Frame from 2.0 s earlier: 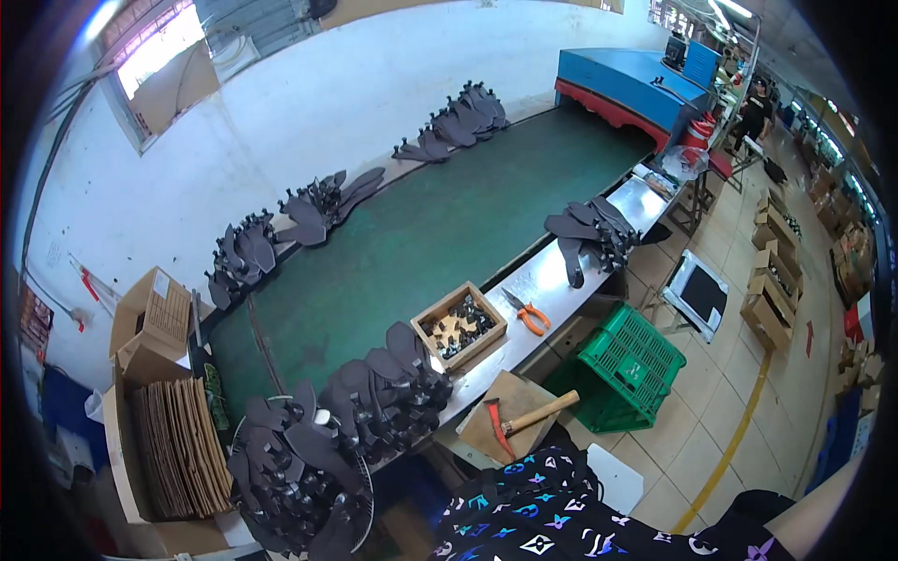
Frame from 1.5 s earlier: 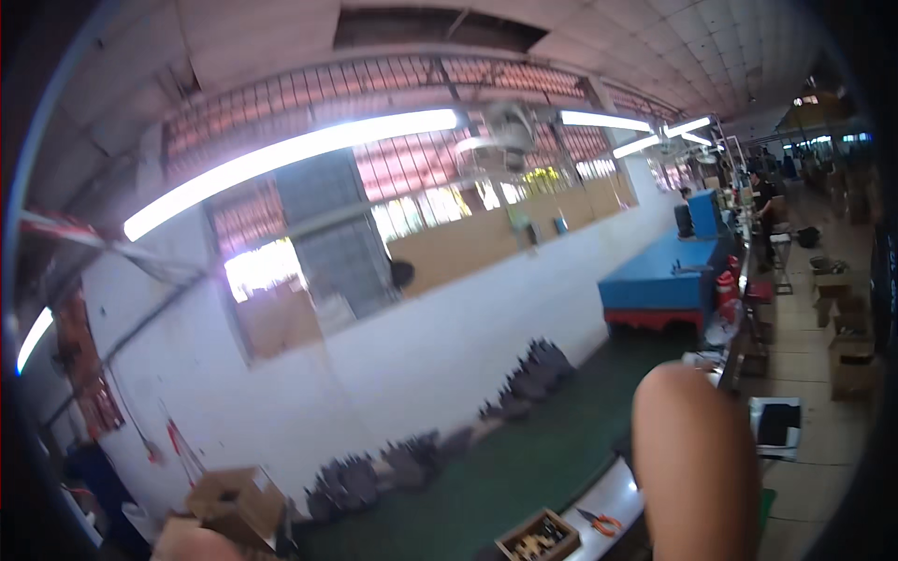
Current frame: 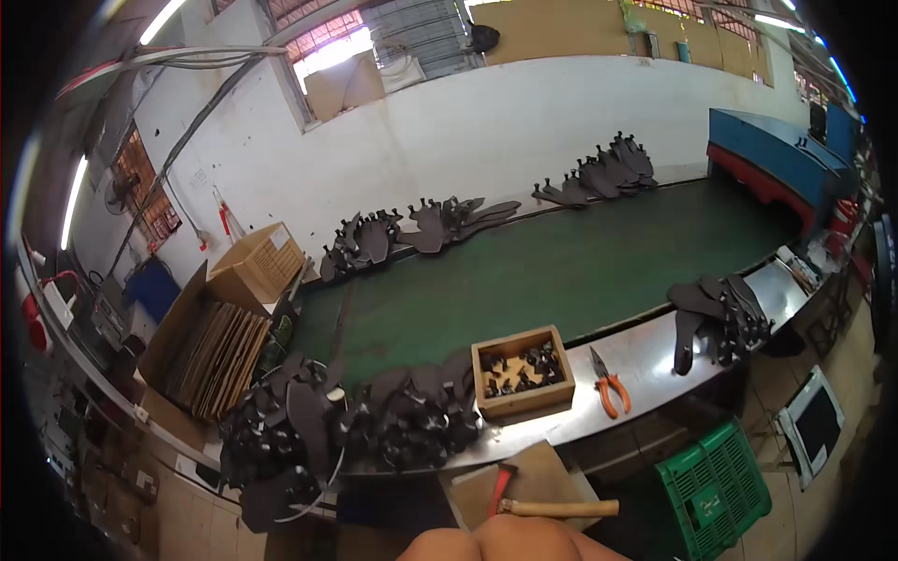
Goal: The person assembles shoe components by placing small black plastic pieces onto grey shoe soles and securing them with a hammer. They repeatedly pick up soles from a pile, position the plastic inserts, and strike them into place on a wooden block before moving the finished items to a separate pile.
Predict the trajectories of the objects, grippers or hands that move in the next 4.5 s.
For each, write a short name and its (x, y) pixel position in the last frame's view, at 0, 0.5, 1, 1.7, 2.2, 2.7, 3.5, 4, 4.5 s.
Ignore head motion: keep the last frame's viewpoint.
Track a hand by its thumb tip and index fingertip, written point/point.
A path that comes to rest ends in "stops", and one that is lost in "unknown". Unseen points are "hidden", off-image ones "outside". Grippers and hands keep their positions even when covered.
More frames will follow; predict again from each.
red-headed hammer with wooden handle: (539, 509) (539, 509) (539, 509) (539, 509) (554, 499) outside (674, 530) outside (583, 559)
grey heeled shoe sole: hidden hidden hidden (580, 327) outside (513, 508) (529, 524) stops
small black plastic heel tip: hidden hidden hidden hidden hidden hidden (588, 508) outside outside
right hand: (512, 513)/(505, 493) outside (792, 300)/(799, 275) (608, 332)/(607, 320) (601, 513)/(598, 497) outside (637, 549)/(630, 540) outside outside

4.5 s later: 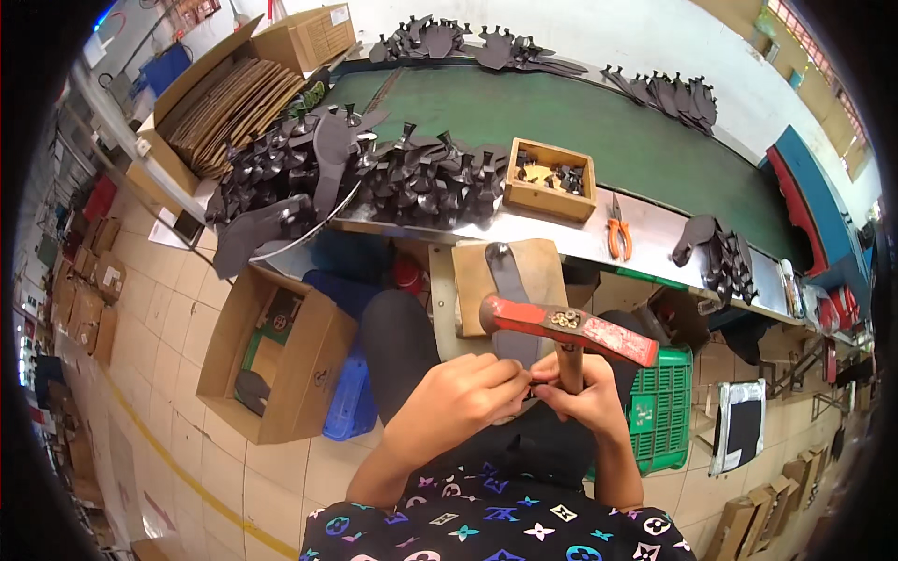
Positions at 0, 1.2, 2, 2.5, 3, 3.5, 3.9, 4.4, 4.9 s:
red-headed hammer with wooden handle: (570, 351) (504, 258) (544, 276) (549, 278) (597, 252) (515, 301) stops
grey heeled shoe sole: (509, 297) (514, 335) (510, 332) (514, 332) (521, 341) (537, 431) (544, 445) (547, 448) (556, 438)
small black plastic heel tip: (532, 386) hidden (510, 267) (519, 292) (531, 325) (546, 367) (564, 388) (566, 394) hidden
left hand: (515, 397)/(518, 383) (510, 271)/(506, 260) (507, 272)/(505, 247) (514, 285)/(481, 215) (509, 292)/(510, 272) (548, 382)/(553, 401) (562, 407)/(568, 431) (567, 417)/(574, 425) (565, 381)/(568, 383)
right hand: (536, 391)/(536, 375) (527, 274)/(526, 258) (551, 309)/(555, 299) (559, 312)/(561, 295) (582, 279)/(583, 260) (555, 351)/(527, 340) (598, 367)/(545, 386) (585, 392)/(553, 392) (558, 374)/(541, 367)

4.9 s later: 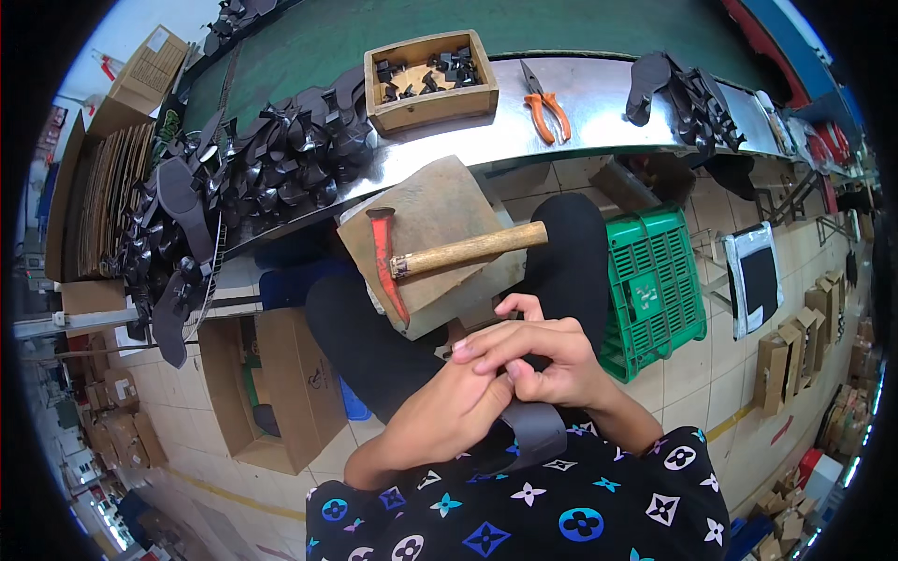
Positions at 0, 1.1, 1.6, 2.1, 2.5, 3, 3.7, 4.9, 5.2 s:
grey heeled shoe sole: (533, 425) (538, 411) (534, 430) (525, 435) (533, 445) (532, 431) (530, 384) hidden hidden
grey heeled shoe sole: (645, 83) (645, 83) (645, 83) (645, 83) (645, 83) (645, 83) (645, 83) (385, 136) (348, 295)
small black plastic heel tip: hidden (530, 344) (532, 376) (525, 368) (539, 391) (521, 379) (521, 313) hidden hidden
left hand: (516, 377)/(529, 357) (542, 371)/(547, 340) (531, 393)/(532, 349) (528, 390)/(532, 351) (522, 413)/(528, 369) (513, 398)/(512, 368) (510, 336)/(509, 304) (365, 190)/(326, 138) (316, 238)/(316, 220)
right hand: (503, 373)/(481, 365) (560, 468)/(549, 454) (559, 483)/(547, 473) (557, 484)/(541, 474) (547, 408)/(513, 356) (527, 384)/(495, 353) (525, 322)/(507, 287) (480, 126)/(444, 103) (475, 271)/(491, 226)

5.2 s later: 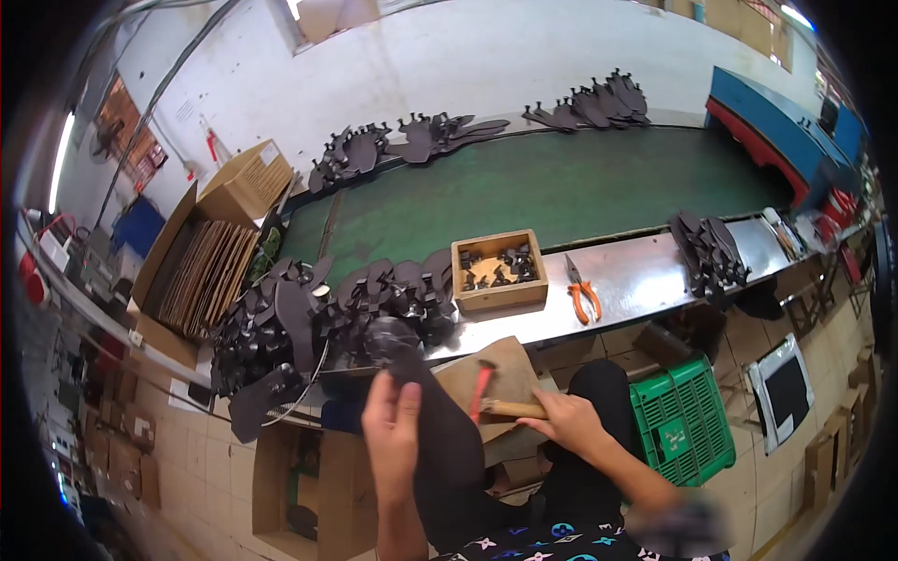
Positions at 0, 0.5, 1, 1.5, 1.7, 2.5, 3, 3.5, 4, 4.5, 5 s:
red-headed hammer with wooden handle: (508, 408) (632, 423) (629, 383) (578, 392) (578, 397) (501, 358) (509, 370) (521, 381) (510, 403) (543, 379) (515, 406)
grey heeled shoe sole: (435, 421) (459, 406) (459, 406) (459, 406) (459, 406) (501, 431) (499, 434) (500, 432) (502, 438) (499, 438) (495, 513)
small black plastic heel tip: hidden hidden (503, 293) (522, 420) (520, 430) (482, 376) (481, 378) (484, 375) (491, 400) (499, 432) (509, 473)
left hand: (418, 382)/(417, 370) (472, 289)/(470, 284) (491, 298)/(495, 294) (503, 431)/(498, 416) (508, 437)/(503, 419) (483, 384)/(476, 369) (487, 386)/(484, 370) (489, 386)/(479, 360) (501, 406)/(439, 348) (489, 404)/(486, 387) (509, 492)/(527, 504)
right hand: (522, 422)/(536, 388) (607, 426)/(602, 441) (587, 392)/(586, 384) (526, 425)/(528, 399) (526, 433)/(531, 417) (492, 378)/(486, 363) (511, 396)/(510, 375) (521, 411)/(522, 391) (525, 430)/(533, 416) (543, 394)/(540, 377) (509, 468)/(494, 446)

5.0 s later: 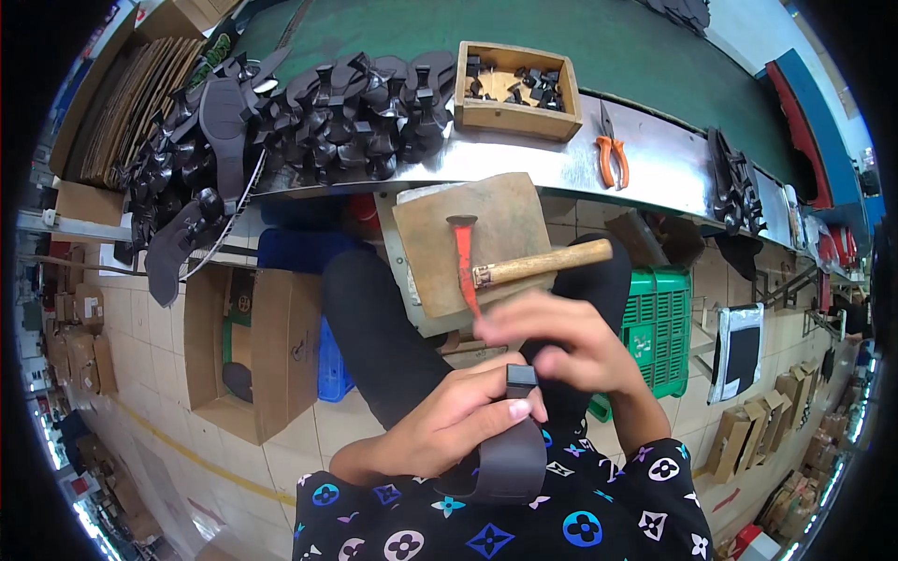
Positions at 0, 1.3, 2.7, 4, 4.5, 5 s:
red-headed hammer with wooden handle: (514, 269) (514, 269) (514, 269) (703, 246) (608, 216) (483, 196)
grey heeled shoe sole: (511, 449) (457, 323) hidden hidden hidden hidden
grey heeled shoe sole: hidden hidden (434, 172) (525, 316) (477, 272) (481, 287)
small black plastic heel tip: hidden hidden hidden (594, 210) (530, 239) (461, 211)
left hand: (523, 411)/(535, 423) (392, 251)/(384, 230) (442, 154)/(431, 128) (579, 197)/(573, 195) (458, 219)/(437, 189) (460, 220)/(455, 198)
right hand: (525, 371)/(501, 328) (584, 307)/(576, 244) (517, 251)/(526, 160) (628, 257)/(612, 228) (534, 261)/(531, 235) (482, 221)/(478, 199)

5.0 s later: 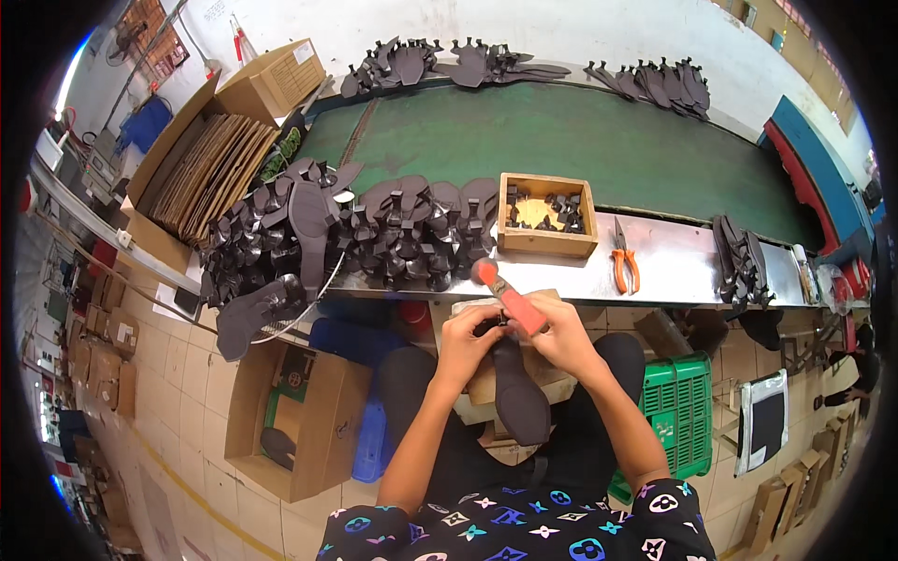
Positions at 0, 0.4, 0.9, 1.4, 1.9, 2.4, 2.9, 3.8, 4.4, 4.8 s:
red-headed hammer with wooden handle: (519, 309) (531, 298) (559, 332) (538, 340) (575, 348) (579, 332) (517, 368) stops
grey heeled shoe sole: (516, 381) (519, 384) (520, 385) (518, 385) (515, 395) (526, 418) (521, 521) outside outside (487, 420)
small black plastic heel tip: (502, 320) (505, 319) (508, 320) (505, 324) (501, 327) (527, 376) (558, 469) (576, 557) (580, 525) hidden
left hand: (501, 327)/(498, 309) (502, 330)/(504, 310) (501, 330)/(508, 309) (504, 330)/(505, 310) (506, 345)/(473, 281) (521, 393)/(528, 372) (546, 489)/(558, 496) outside (553, 544)/(557, 542) (451, 363)/(457, 359)
right hand: (518, 328)/(515, 311) (530, 325)/(531, 313) (555, 363)/(566, 359) (550, 365)/(556, 357) (561, 376)/(571, 370) (576, 358)/(582, 338) (562, 479)/(546, 447) outside/(576, 534) (576, 532)/(568, 511) (621, 403)/(616, 381)

